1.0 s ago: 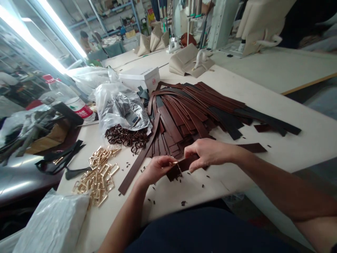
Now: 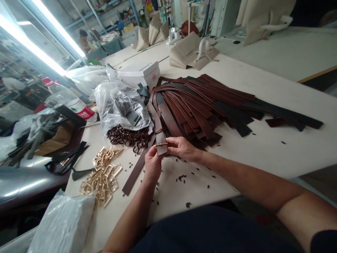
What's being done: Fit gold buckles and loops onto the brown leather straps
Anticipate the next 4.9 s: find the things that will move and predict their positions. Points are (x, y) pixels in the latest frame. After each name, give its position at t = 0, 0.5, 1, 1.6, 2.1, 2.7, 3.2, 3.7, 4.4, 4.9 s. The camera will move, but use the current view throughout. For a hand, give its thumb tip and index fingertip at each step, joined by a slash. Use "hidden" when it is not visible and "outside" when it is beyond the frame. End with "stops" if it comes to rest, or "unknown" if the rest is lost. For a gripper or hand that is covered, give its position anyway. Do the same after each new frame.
brown leather strap: (158, 125) (156, 121) (154, 122) (145, 125) (150, 124) (155, 123) (154, 128) (156, 127) (145, 132) (118, 140)
gold buckle: (162, 145) (165, 144) (162, 145) (162, 145) (163, 148) (164, 152) (166, 154) (170, 154) hidden hidden
small brown leather loop: hidden hidden hidden hidden (135, 148) (158, 147) (161, 148) (161, 148) stops
left hand: (164, 149)/(163, 146) (169, 149)/(169, 148) (161, 148)/(159, 143) (155, 147)/(157, 146) (140, 151)/(139, 152) (156, 147)/(154, 143) (164, 152)/(162, 148) (164, 152)/(165, 151) (160, 150)/(157, 150) (154, 149)/(155, 144)
right hand: (163, 150)/(160, 148) (163, 146)/(162, 146) (163, 145)/(165, 145) (163, 148)/(165, 150) (162, 148)/(166, 150) (163, 148)/(169, 151) (163, 151)/(166, 154) (161, 148)/(167, 150) (164, 150)/(168, 153) (163, 151)/(167, 154)

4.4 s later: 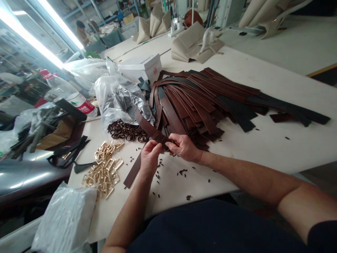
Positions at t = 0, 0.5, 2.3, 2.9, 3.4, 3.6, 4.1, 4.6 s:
brown leather strap: (147, 126) (120, 133) outside hidden hidden hidden hidden hidden
brown leather strap: (135, 169) (135, 169) (135, 169) (135, 169) (135, 169) (135, 169) (142, 149) (167, 164)
left hand: (162, 144)/(158, 144) (155, 143)/(156, 139) outside outside outside (116, 187)/(116, 181) (140, 172)/(137, 170) (164, 180)/(166, 171)

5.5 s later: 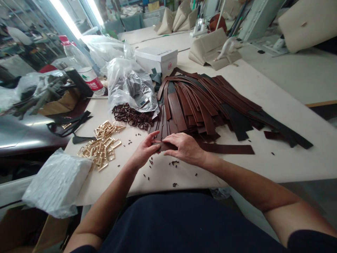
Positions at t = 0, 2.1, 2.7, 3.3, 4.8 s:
brown leather strap: (211, 148) (217, 153) (219, 153) (220, 154) (213, 152)
small brown leather loop: hidden hidden (132, 122) (159, 134) (162, 141)
right hand: (162, 153)/(162, 143) (169, 141)/(169, 142) (169, 141)/(168, 141) (172, 137)/(171, 137) (167, 143)/(171, 145)

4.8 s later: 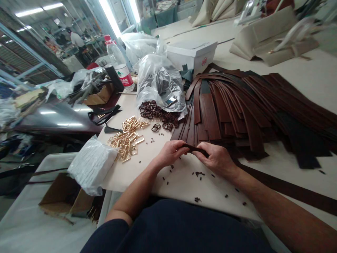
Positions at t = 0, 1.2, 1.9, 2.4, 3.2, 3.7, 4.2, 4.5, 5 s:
brown leather strap: (258, 176) (271, 186) (275, 187) (279, 188) (294, 196) (294, 195) (289, 194) (292, 195) (286, 192)
gold buckle: hidden (144, 135) (186, 143) (203, 140) (201, 142) (196, 139) (201, 142) (199, 143) (199, 145)
left hand: (188, 149)/(188, 153) (145, 133)/(144, 132) (187, 137)/(184, 137) (202, 145)/(197, 134) (201, 149)/(198, 144) (196, 141)/(191, 140) (200, 143)/(196, 144) (196, 142)/(195, 140) (197, 141)/(195, 140)
right hand: (193, 151)/(197, 154) (197, 150)/(197, 153) (199, 149)/(195, 150) (202, 143)/(200, 145) (197, 148)/(200, 152) (200, 148)/(200, 153) (198, 148)/(199, 152) (200, 148)/(199, 151) (199, 148)/(200, 154)

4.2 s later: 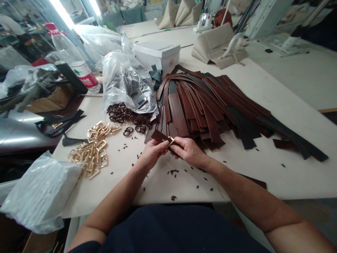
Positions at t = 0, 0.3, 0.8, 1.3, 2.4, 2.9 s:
brown leather strap: (237, 174) (239, 175) (235, 173) (239, 176) (182, 159) (190, 160)
gold buckle: (171, 141) (170, 142) (169, 144) hidden (164, 152) (178, 169)
left hand: (169, 142)/(168, 143) (166, 141)/(166, 140) (167, 140)/(167, 139) (163, 145)/(171, 136) (163, 150)/(163, 144) (180, 167)/(182, 169)
right hand: (168, 147)/(170, 151) (170, 146)/(170, 150) (170, 147)/(171, 152) (170, 142)/(175, 150) (167, 152)/(174, 157) (172, 140)/(181, 142)

